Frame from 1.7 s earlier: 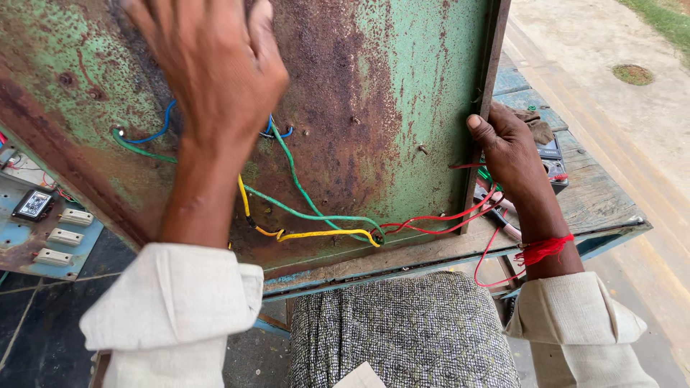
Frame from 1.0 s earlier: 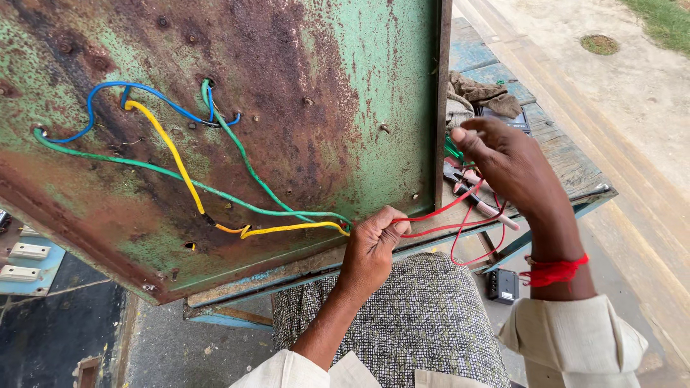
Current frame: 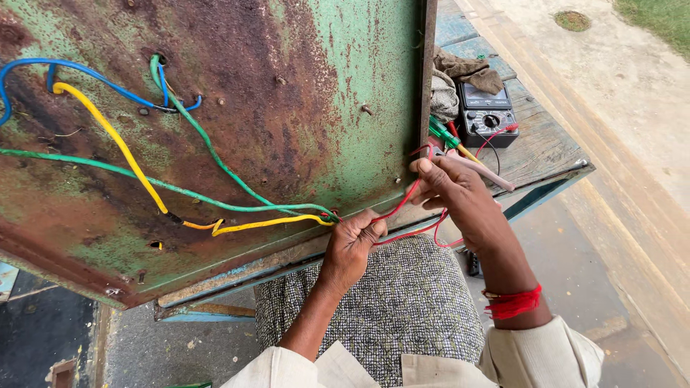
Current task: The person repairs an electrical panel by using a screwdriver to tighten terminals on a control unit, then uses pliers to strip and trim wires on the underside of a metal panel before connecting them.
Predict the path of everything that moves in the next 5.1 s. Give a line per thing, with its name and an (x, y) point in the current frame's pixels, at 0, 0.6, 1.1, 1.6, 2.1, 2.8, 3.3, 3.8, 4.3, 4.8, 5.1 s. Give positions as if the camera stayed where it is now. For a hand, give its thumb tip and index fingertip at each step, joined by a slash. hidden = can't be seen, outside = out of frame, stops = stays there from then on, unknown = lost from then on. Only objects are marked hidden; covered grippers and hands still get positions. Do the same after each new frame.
pink-handled pliers: (466, 165) (466, 165) (466, 165) (466, 165) (450, 172) (457, 209) (408, 230) (398, 237) (402, 236) (410, 237) (433, 214)
pair of red wires: (401, 211) (389, 253) (403, 258) (410, 257) (408, 266) (409, 272) (406, 279) stops
left hand: (382, 223)/(386, 234) (379, 211)/(387, 191) (380, 214)/(386, 223) (389, 219)/(395, 221) (389, 217)/(396, 224) (385, 224)/(394, 226) (385, 229)/(395, 228) (387, 232)/(396, 233) (388, 231)/(395, 233) (389, 231)/(399, 226) (387, 233)/(398, 227)
right hand: (432, 164)/(418, 171) (397, 219)/(395, 233) (396, 225)/(396, 214) (396, 208)/(400, 195) (458, 195)/(468, 156) (448, 242)/(445, 226) (440, 255)/(436, 206) (434, 256)/(431, 210) (432, 255)/(433, 212) (419, 244)/(430, 228) (436, 234)/(431, 226)

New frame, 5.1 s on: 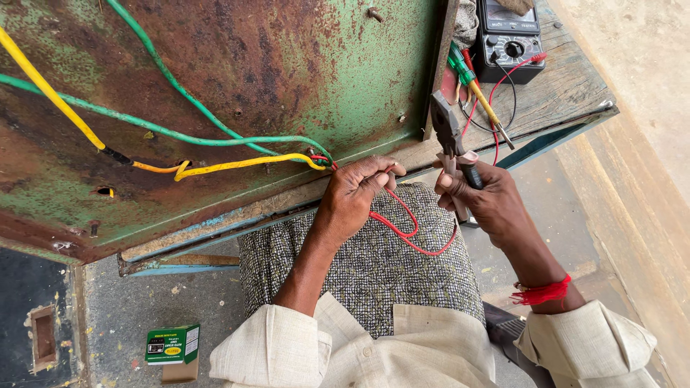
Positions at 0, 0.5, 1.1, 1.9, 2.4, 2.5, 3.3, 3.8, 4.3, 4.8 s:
pink-handled pliers: (454, 149) (511, 148) (427, 180) (420, 187) (421, 188) (420, 188) (427, 180) (420, 187) stops
pair of red wires: (408, 228) (410, 228) (408, 229) (397, 234) stops
right hand: (444, 177)/(437, 168) (505, 163)/(487, 154) (445, 210)/(447, 155) (419, 226)/(416, 214) (424, 230)/(416, 199) (426, 230)/(420, 195) (426, 231)/(412, 193) (429, 215)/(436, 163) (424, 215)/(432, 182) (423, 236)/(406, 210)

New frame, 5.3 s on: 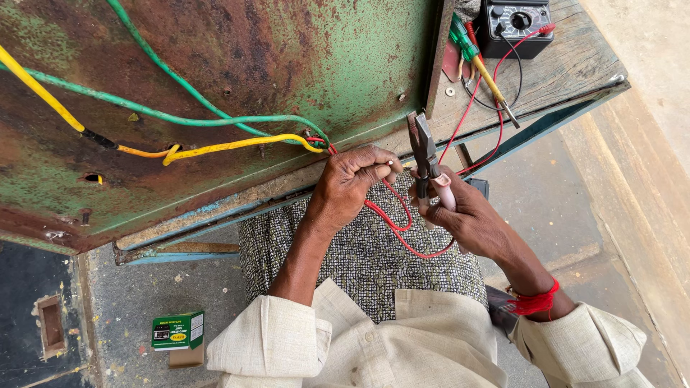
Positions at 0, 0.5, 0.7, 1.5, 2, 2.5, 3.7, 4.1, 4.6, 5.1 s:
pink-handled pliers: (428, 166) (452, 163) (506, 131) (523, 123) (508, 143) (504, 144) (481, 132) (477, 163) (491, 130) (446, 149)
pair of red wires: (401, 222) (405, 215) (424, 186) (410, 156) (411, 166) (399, 169) (417, 181) (425, 204) (420, 194) (400, 214)
left hand: (388, 170)/(399, 169) (394, 167)/(398, 141) (418, 202)/(409, 180) (384, 166)/(384, 171) (398, 197)/(389, 196) (394, 188)/(403, 186) (397, 176)/(409, 162) (419, 200)/(394, 209) (416, 199)/(380, 208) (372, 162)/(394, 155)
right hand: (424, 210)/(415, 183) (427, 199)/(429, 172) (464, 167)/(479, 136) (458, 161)/(471, 128) (419, 172)/(446, 140) (428, 168)/(452, 140) (428, 172)/(434, 151) (453, 208)/(447, 169) (446, 170)/(442, 153) (410, 179)/(416, 167)

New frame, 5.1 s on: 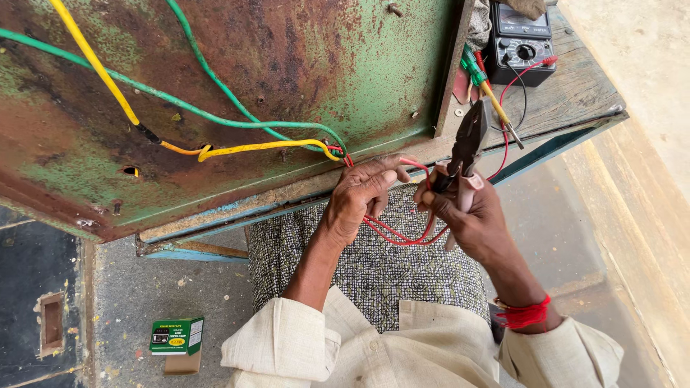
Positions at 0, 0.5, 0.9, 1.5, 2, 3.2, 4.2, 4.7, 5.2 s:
pink-handled pliers: (461, 167) (437, 181) (431, 185) (423, 191) (428, 199) (422, 203) (434, 204) stops
pair of red wires: (415, 226) (401, 235) (391, 243) (391, 247) (392, 245) (388, 248) (402, 243) (400, 247) (397, 248)
left hand: (391, 176)/(411, 170) (393, 174)/(398, 179) (397, 178)/(407, 176) (399, 182)/(408, 184) (397, 177)/(402, 181) (393, 179)/(397, 186) (403, 177)/(399, 178) (403, 178)/(402, 176) (401, 179)/(405, 181)
right hand: (426, 194)/(432, 183) (413, 202)/(424, 187) (430, 207)/(446, 167) (421, 212)/(435, 188) (426, 231)/(429, 201) (416, 228)/(412, 221) (427, 232)/(445, 234) (425, 230)/(432, 222) (426, 222)/(440, 208)

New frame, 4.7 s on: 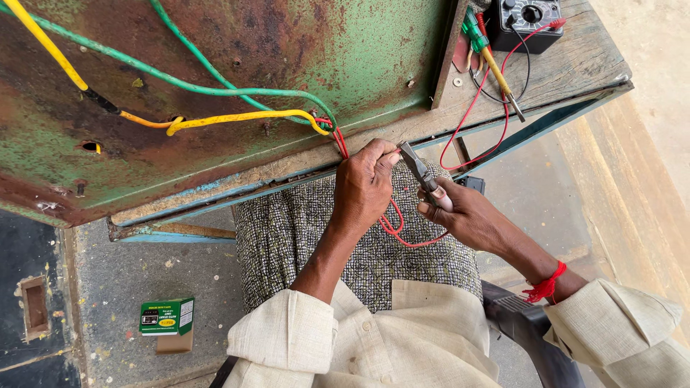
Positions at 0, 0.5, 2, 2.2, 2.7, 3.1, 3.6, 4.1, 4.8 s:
pink-handled pliers: (427, 180) (426, 176) (427, 177) (423, 177) (419, 173) (418, 173) (403, 166) (447, 159) (411, 178)
pair of red wires: (394, 225) (390, 226) (363, 232) (372, 233) (378, 233) (380, 230) (344, 148) (395, 219) (382, 221)
left hand: (396, 153)/(395, 150) (394, 154)/(398, 156) (388, 158)/(395, 164) (389, 157)/(394, 162) (395, 158)/(392, 161) (395, 154)/(396, 156) (387, 141)/(388, 145) (380, 141)/(380, 142) (374, 152)/(381, 153)
right hand: (419, 207)/(426, 199) (420, 199)/(435, 184) (425, 196)/(442, 177) (419, 209)/(417, 192) (416, 210)/(411, 159) (412, 209)/(419, 189) (386, 176)/(398, 175) (416, 173)/(433, 151) (407, 205)/(388, 175)

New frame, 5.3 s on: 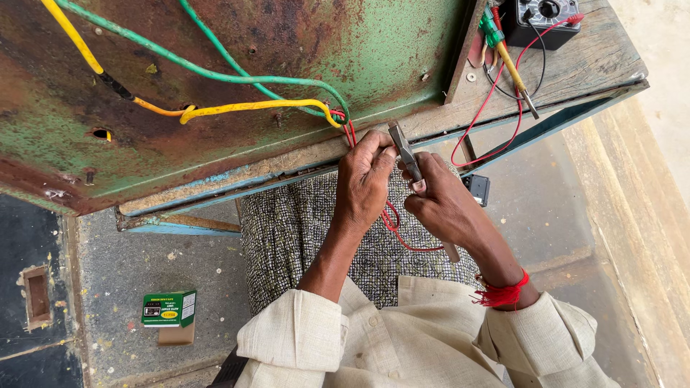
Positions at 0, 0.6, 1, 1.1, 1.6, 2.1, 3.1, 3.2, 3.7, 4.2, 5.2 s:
pink-handled pliers: (415, 177) (481, 138) (488, 112) (461, 126) (493, 53) hidden hidden (530, 80) stops
pair of red wires: (392, 220) (411, 187) (368, 148) (365, 143) (372, 146) (375, 149) (386, 145) (398, 142) (304, 70) (316, 97) (289, 8)
left hand: (392, 149)/(397, 150) (404, 162)/(406, 167) (383, 160)/(372, 181) (367, 155)/(364, 173) (385, 165)/(377, 187) (389, 164)/(385, 188) (405, 156)/(399, 187) (415, 148)/(409, 176) (299, 26)/(286, 24) (333, 140)/(314, 125) (327, 143)/(320, 131)
right hand: (411, 199)/(411, 175) (454, 167)/(461, 137) (458, 145)/(454, 103) (451, 155)/(442, 125) (478, 87)/(486, 71) (454, 66)/(448, 57) outside outside outside outside (274, 12)/(279, 12)

